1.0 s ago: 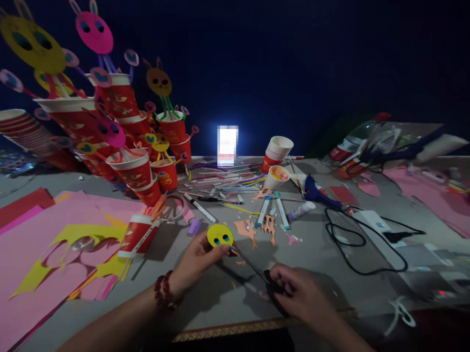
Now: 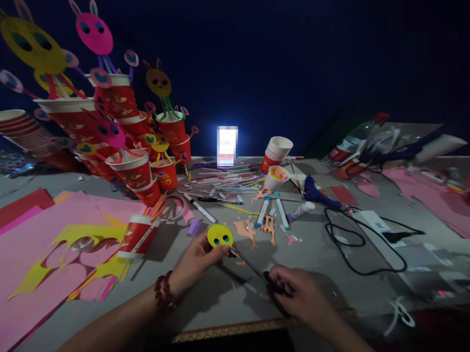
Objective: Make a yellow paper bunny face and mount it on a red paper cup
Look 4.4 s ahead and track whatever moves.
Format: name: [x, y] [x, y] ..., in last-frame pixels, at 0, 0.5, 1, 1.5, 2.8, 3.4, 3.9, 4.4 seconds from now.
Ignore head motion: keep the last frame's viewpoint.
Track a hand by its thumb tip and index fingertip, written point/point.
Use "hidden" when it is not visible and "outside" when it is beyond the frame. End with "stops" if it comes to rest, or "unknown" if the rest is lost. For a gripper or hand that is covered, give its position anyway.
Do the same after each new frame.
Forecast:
yellow paper bunny face: [220, 237] [220, 236] [217, 232] [218, 231] [223, 241] [228, 244] stops
black-handled scissors: [262, 277] [262, 276] [263, 259] [264, 253] hidden [265, 257] stops
blue hot glue gun: [314, 193] [314, 193] [314, 193] [314, 193] [314, 193] [317, 194] [315, 192] [356, 181]
left hand: [230, 244]/[229, 240] [230, 243]/[228, 241] [228, 239]/[227, 238] [228, 238]/[224, 234] [216, 238]/[219, 234] unknown
right hand: [266, 293]/[279, 293] [266, 289]/[280, 292] [282, 272]/[279, 262] [283, 269]/[283, 258] [248, 244]/[240, 239] [338, 200]/[335, 190] [326, 201]/[318, 189] [350, 187]/[352, 182]

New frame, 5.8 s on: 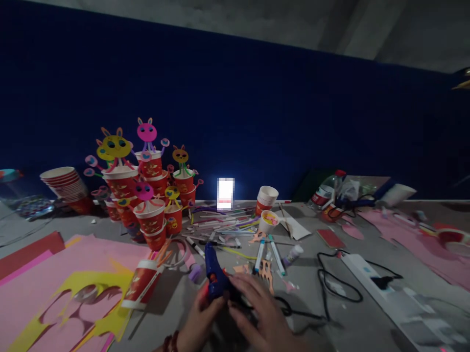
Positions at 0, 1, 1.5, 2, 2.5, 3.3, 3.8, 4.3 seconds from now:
blue hot glue gun: [215, 274] [216, 279] [245, 312] [236, 299] [228, 278] [223, 275] [218, 276] [209, 265]
right hand: [235, 306]/[230, 279] [225, 229]/[223, 229] [246, 233]/[242, 234] [241, 223]/[238, 220] [244, 219]/[242, 217] [229, 225]/[224, 226] [211, 210]/[206, 209] [229, 275]/[222, 253]

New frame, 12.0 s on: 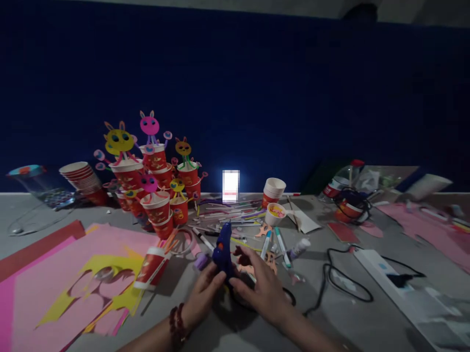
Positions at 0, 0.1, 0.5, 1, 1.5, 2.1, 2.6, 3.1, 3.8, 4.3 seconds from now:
blue hot glue gun: [223, 250] [225, 249] [230, 250] [231, 252] [239, 255] [238, 258] [235, 258] [235, 257] [235, 257] [252, 237]
right hand: [234, 278]/[236, 248] [229, 278]/[233, 245] [229, 262]/[225, 251] [229, 260]/[224, 252] [231, 274]/[225, 256] [237, 278]/[229, 253] [236, 277]/[231, 250] [237, 275]/[231, 250] [237, 275]/[231, 250] [250, 252]/[248, 238]

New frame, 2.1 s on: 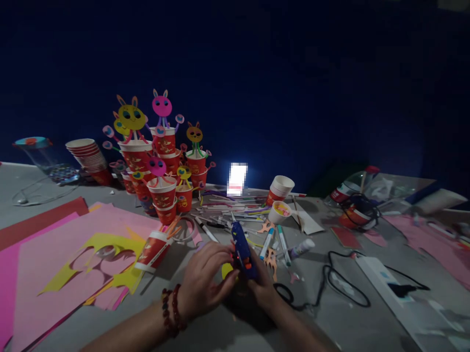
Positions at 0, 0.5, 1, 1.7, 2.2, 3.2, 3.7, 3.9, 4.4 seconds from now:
blue hot glue gun: [243, 250] [240, 250] [240, 250] [239, 249] [258, 231] [290, 233] [287, 235] stops
red paper cup with orange strips: [153, 251] [153, 251] [153, 251] [153, 251] [153, 251] [153, 251] [158, 250] [168, 256] [149, 254]
left hand: [232, 268]/[236, 263] [239, 263]/[239, 267] [240, 263]/[239, 267] [238, 261]/[238, 268] [198, 234]/[201, 232] [182, 255]/[184, 255] [165, 251]/[157, 231] [166, 262]/[162, 233] [158, 251]/[149, 230]
right hand: [241, 270]/[234, 245] [240, 269]/[235, 242] [240, 267]/[236, 242] [240, 267]/[236, 243] [254, 246]/[253, 232] [286, 247]/[286, 257] [283, 250]/[278, 254] stops

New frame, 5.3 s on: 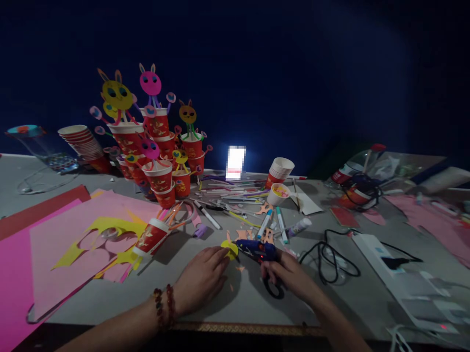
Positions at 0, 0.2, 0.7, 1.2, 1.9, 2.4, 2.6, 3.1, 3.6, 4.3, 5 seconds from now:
blue hot glue gun: [258, 250] [256, 250] [256, 250] [256, 250] [258, 250] [259, 251] [259, 251] [259, 255] [261, 251] [264, 260] [258, 256]
left hand: [223, 275]/[232, 261] [219, 266]/[229, 253] [221, 252]/[232, 245] [221, 252]/[231, 244] [222, 253]/[232, 244] [222, 253]/[231, 243] [222, 253]/[231, 244] [221, 253]/[231, 244] [222, 253]/[231, 242] [256, 259]/[257, 246] [250, 259]/[248, 257]
right hand: [264, 262]/[263, 267] [263, 261]/[262, 267] [262, 262]/[261, 265] [262, 261]/[262, 267] [265, 260]/[265, 268] [265, 262]/[264, 269] [263, 262]/[261, 263] [262, 263]/[259, 260] [263, 260]/[263, 266] [260, 266]/[255, 246] [265, 264]/[257, 242]

